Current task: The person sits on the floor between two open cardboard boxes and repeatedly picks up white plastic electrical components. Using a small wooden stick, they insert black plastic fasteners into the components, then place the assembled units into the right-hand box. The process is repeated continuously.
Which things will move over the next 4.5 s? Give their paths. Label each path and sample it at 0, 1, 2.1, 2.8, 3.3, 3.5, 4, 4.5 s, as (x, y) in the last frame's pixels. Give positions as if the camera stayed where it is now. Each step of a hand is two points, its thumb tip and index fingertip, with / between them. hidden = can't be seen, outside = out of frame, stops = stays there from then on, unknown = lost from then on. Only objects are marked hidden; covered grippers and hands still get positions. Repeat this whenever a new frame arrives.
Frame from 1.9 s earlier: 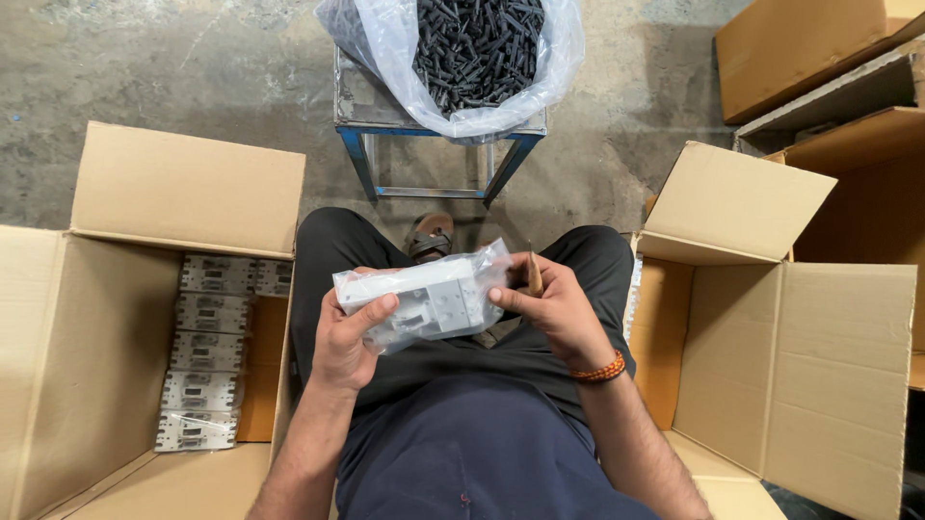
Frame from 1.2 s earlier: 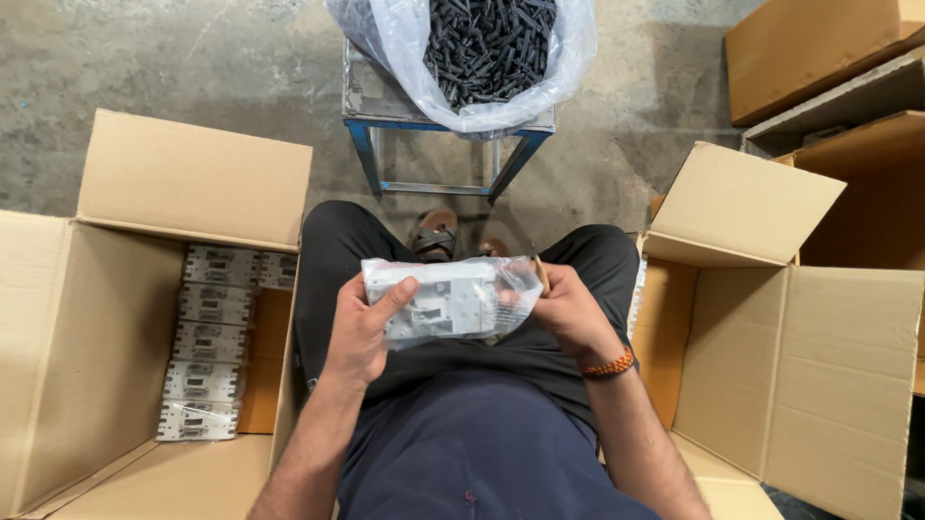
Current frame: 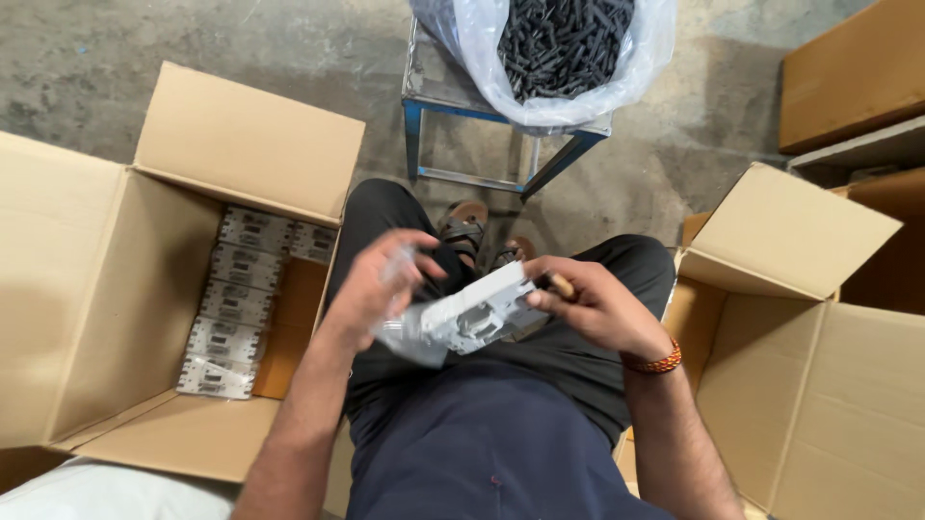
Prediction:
white plastic electrical component: (477, 311) (436, 304) (428, 282) (429, 279) (426, 280) (431, 285) (447, 300) (439, 290)
small clear plastic bag: (408, 321) (429, 380) (438, 358) (443, 349) (449, 344) (453, 345) hidden hidden
small wooden stick tool: (559, 285) (541, 53) (506, 286) (520, 281) (505, 292) (507, 295) (503, 298) (522, 329)
left hand: (408, 271)/(425, 249) (438, 344)/(462, 268) (439, 326)/(449, 238) (441, 318)/(450, 235) (447, 313)/(443, 234) (446, 315)/(449, 235) (452, 320)/(474, 249) (450, 316)/(469, 245)
right hand: (527, 299)/(516, 280) (544, 74)/(549, 64) (500, 296)/(499, 279) (504, 291)/(510, 270) (515, 310)/(508, 283) (517, 311)/(511, 289) (518, 316)/(515, 305) (526, 314)/(519, 337)

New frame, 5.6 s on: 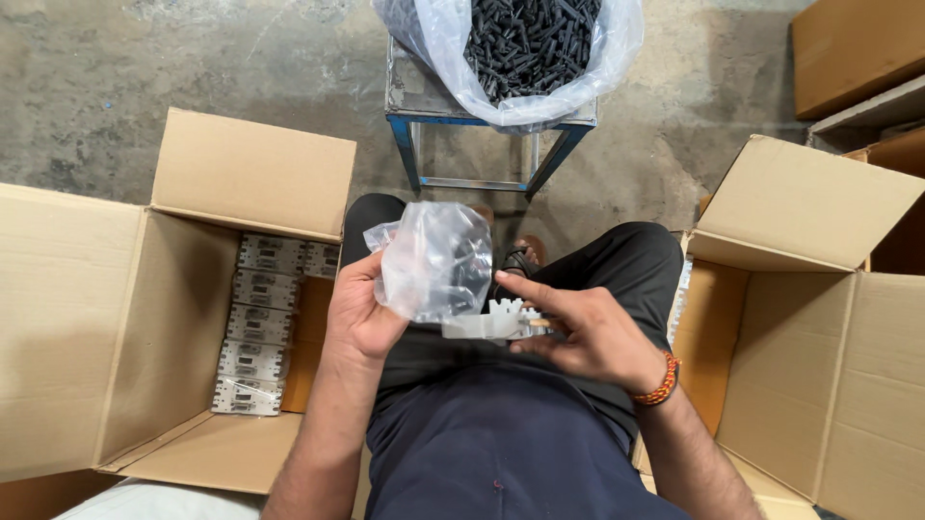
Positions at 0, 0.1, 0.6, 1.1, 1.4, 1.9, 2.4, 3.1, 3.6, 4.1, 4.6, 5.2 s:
white plastic electrical component: (494, 321) (489, 318) (494, 294) (508, 272) (511, 280) (544, 292) (543, 273) (533, 278) (549, 309) (538, 308) (526, 291) (532, 294)
small clear plastic bag: (434, 261) (437, 259) (465, 279) (471, 270) (474, 265) (437, 214) (476, 255) (463, 243) (475, 259) (465, 258) (523, 290) (541, 281)
small wooden stick tool: (538, 324) (532, 328) (547, 307) (522, 296) (554, 291) (604, 283) (618, 308) (600, 284) (593, 277) (560, 270) (572, 288) (520, 285)
left hand: (395, 247)/(415, 233) (401, 247)/(422, 233) (411, 268)/(410, 251) (459, 260)/(422, 229) (452, 243)/(447, 239) (429, 228)/(426, 213) (460, 234)/(456, 224) (523, 266)/(518, 264) (536, 284)/(540, 287) (522, 290)/(527, 293) (485, 277)/(485, 268) (513, 298)/(514, 299)
right hand: (517, 351)/(503, 270) (511, 351)/(504, 261) (542, 317)/(524, 288) (534, 303)/(513, 278) (525, 307)/(515, 284) (567, 287)/(581, 258) (573, 303)/(586, 281) (571, 280)/(566, 258) (566, 303)/(558, 280) (541, 295)/(535, 283) (565, 298)/(552, 259) (545, 330)/(537, 266)

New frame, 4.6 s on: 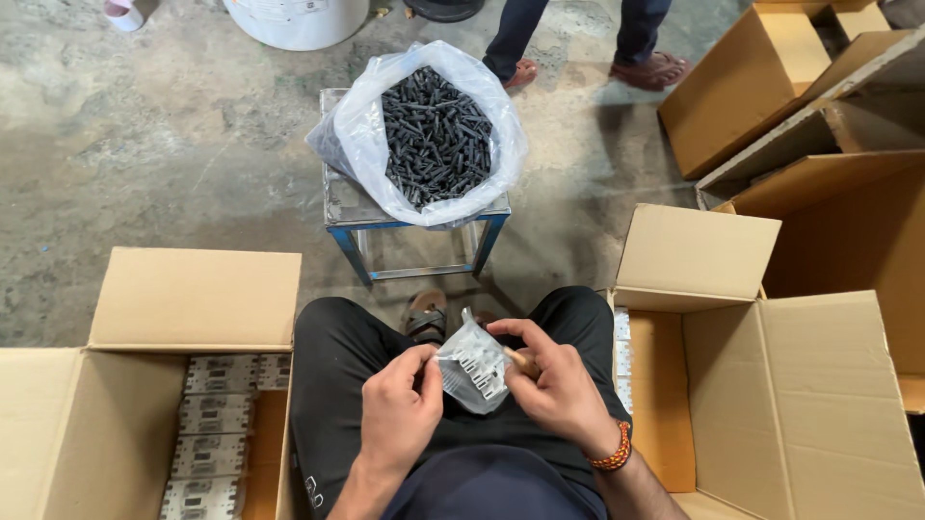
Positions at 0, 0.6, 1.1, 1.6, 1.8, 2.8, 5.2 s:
white plastic electrical component: (476, 367) (480, 369) (439, 422) (424, 418) (428, 420) (689, 336) (644, 323)
small clear plastic bag: (473, 367) (487, 357) (439, 422) (424, 418) (428, 420) (689, 336) (644, 323)
small wooden stick tool: (517, 358) (475, 361) (446, 363) (457, 381) (454, 380) hidden (601, 292)
left hand: (436, 359)/(436, 350) (458, 377)/(460, 377) (457, 425)/(435, 366) (408, 409)/(411, 398) (391, 380)/(406, 384) (387, 398)/(388, 396) unknown
right hand: (512, 369)/(496, 334) (497, 403)/(483, 342) (429, 380)/(426, 379) (438, 409)/(429, 377) (442, 411)/(437, 380) (704, 330)/(696, 326) (586, 290)/(597, 299)

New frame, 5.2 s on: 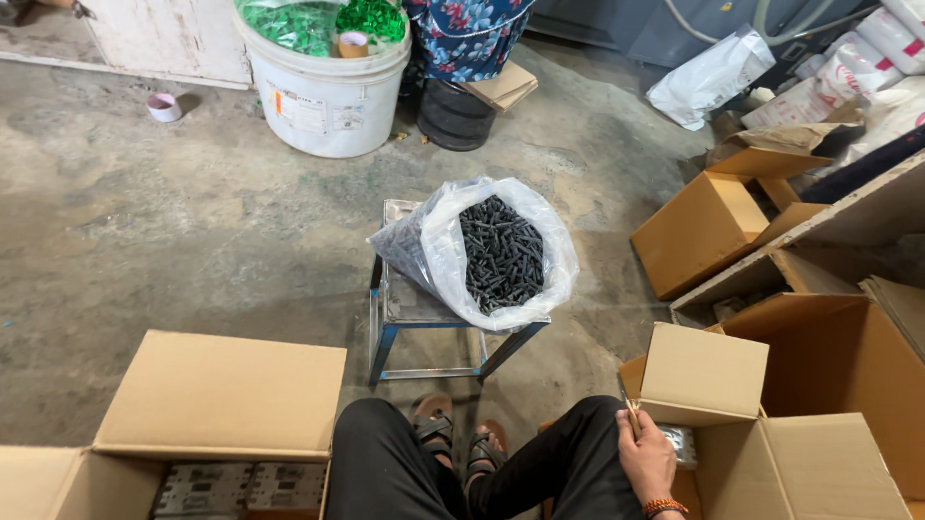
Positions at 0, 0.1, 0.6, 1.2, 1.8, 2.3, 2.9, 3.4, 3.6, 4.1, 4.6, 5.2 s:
white plastic electrical component: hidden hidden hidden (328, 471) (547, 499) (525, 516) (445, 448) (457, 451) (459, 446) (458, 453) (439, 454) (476, 453)
small clear plastic bag: hidden hidden hidden (328, 471) (524, 503) outside (469, 451) (474, 450) (482, 445) (479, 452) (462, 458) (494, 456)
small wooden stick tool: (633, 416) (634, 420) (629, 415) (582, 426) (602, 464) (570, 434) (566, 451) (563, 462) (584, 463) (566, 470) (548, 477) (570, 454)
right hand: (621, 413)/(627, 423) (622, 414)/(628, 418) (617, 409)/(623, 412) (567, 422)/(555, 434) (585, 478)/(571, 467) (559, 469)/(556, 445) (540, 471)/(528, 460) (538, 470)/(531, 469) (547, 466)/(538, 453) (549, 475)/(541, 460) (529, 481)/(512, 463) (540, 460)/(520, 447)

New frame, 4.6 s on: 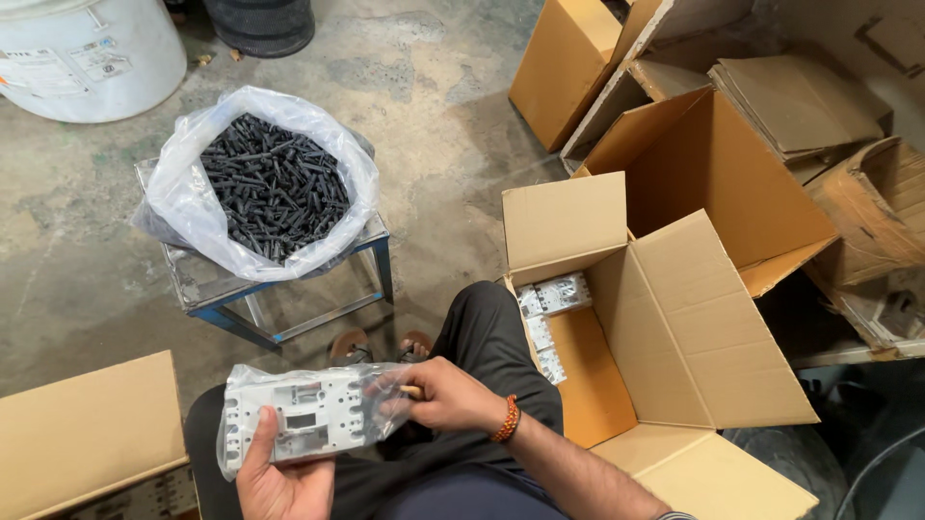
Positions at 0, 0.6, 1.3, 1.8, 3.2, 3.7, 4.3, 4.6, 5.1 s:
white plastic electrical component: (295, 417) (327, 402) (359, 410) (311, 409) (270, 471) (285, 453) stops
small clear plastic bag: (312, 415) (341, 399) (269, 427) (200, 418) (164, 433) (185, 412) (179, 408) (166, 411) (143, 423)
small wooden stick tool: (410, 390) (424, 360) (446, 359) (400, 372) (328, 176) (389, 367) (352, 452) (381, 402) (366, 435)
black plastic fastener: hidden hidden hidden hidden hidden (350, 417) (329, 458) (330, 454) (331, 446)
left hand: (268, 410)/(267, 383) (260, 412)/(289, 379) (175, 448)/(192, 419) (219, 436)/(248, 389) (171, 476)/(230, 413) (186, 455)/(243, 393) (213, 463)/(252, 390) (205, 468)/(246, 393) (225, 484)/(244, 397)
right hand: (385, 405)/(370, 394) (385, 384)/(374, 374) (415, 382)/(404, 379) (369, 389)/(360, 392) (315, 198)/(324, 197) (364, 394)/(358, 392) (346, 453)/(328, 440) (373, 422)/(353, 392) (381, 444)/(364, 424)

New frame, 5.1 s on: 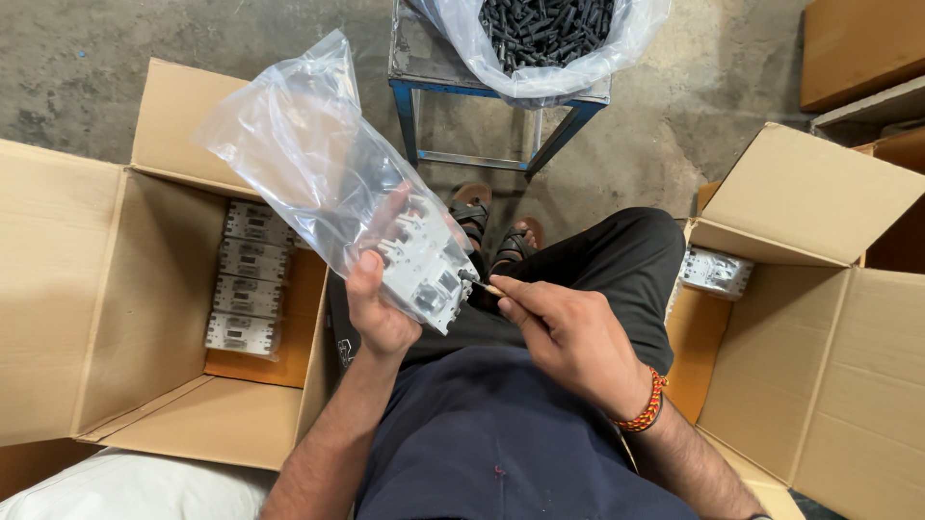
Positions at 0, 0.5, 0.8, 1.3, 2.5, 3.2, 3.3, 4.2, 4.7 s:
white plastic electrical component: (422, 266) (451, 276) (472, 294) (444, 266) (511, 241) (525, 272) (523, 277) (501, 307) (446, 323)
small clear plastic bag: (318, 162) (393, 200) (434, 240) (351, 171) (470, 182) (527, 267) (529, 278) (501, 284) (446, 323)
small wooden stick tool: (493, 290) (499, 290) (521, 315) (516, 276) (570, 276) (580, 261) (579, 263) (543, 272) (490, 286)
left hand: (368, 261)/(404, 190) (446, 307)/(452, 217) (457, 333)/(472, 244) (367, 249)/(422, 190) (495, 251)/(500, 235) (515, 256)/(515, 255) (509, 257)/(511, 252) (537, 312)/(528, 271) (445, 304)/(440, 292)
right hand: (504, 307)/(495, 279) (507, 306)/(506, 294) (513, 292)/(511, 310) (502, 290)/(482, 273) (535, 277)/(553, 246) (554, 272)/(569, 242) (554, 274)/(560, 246) (512, 269)/(510, 283) (459, 311)/(453, 273)

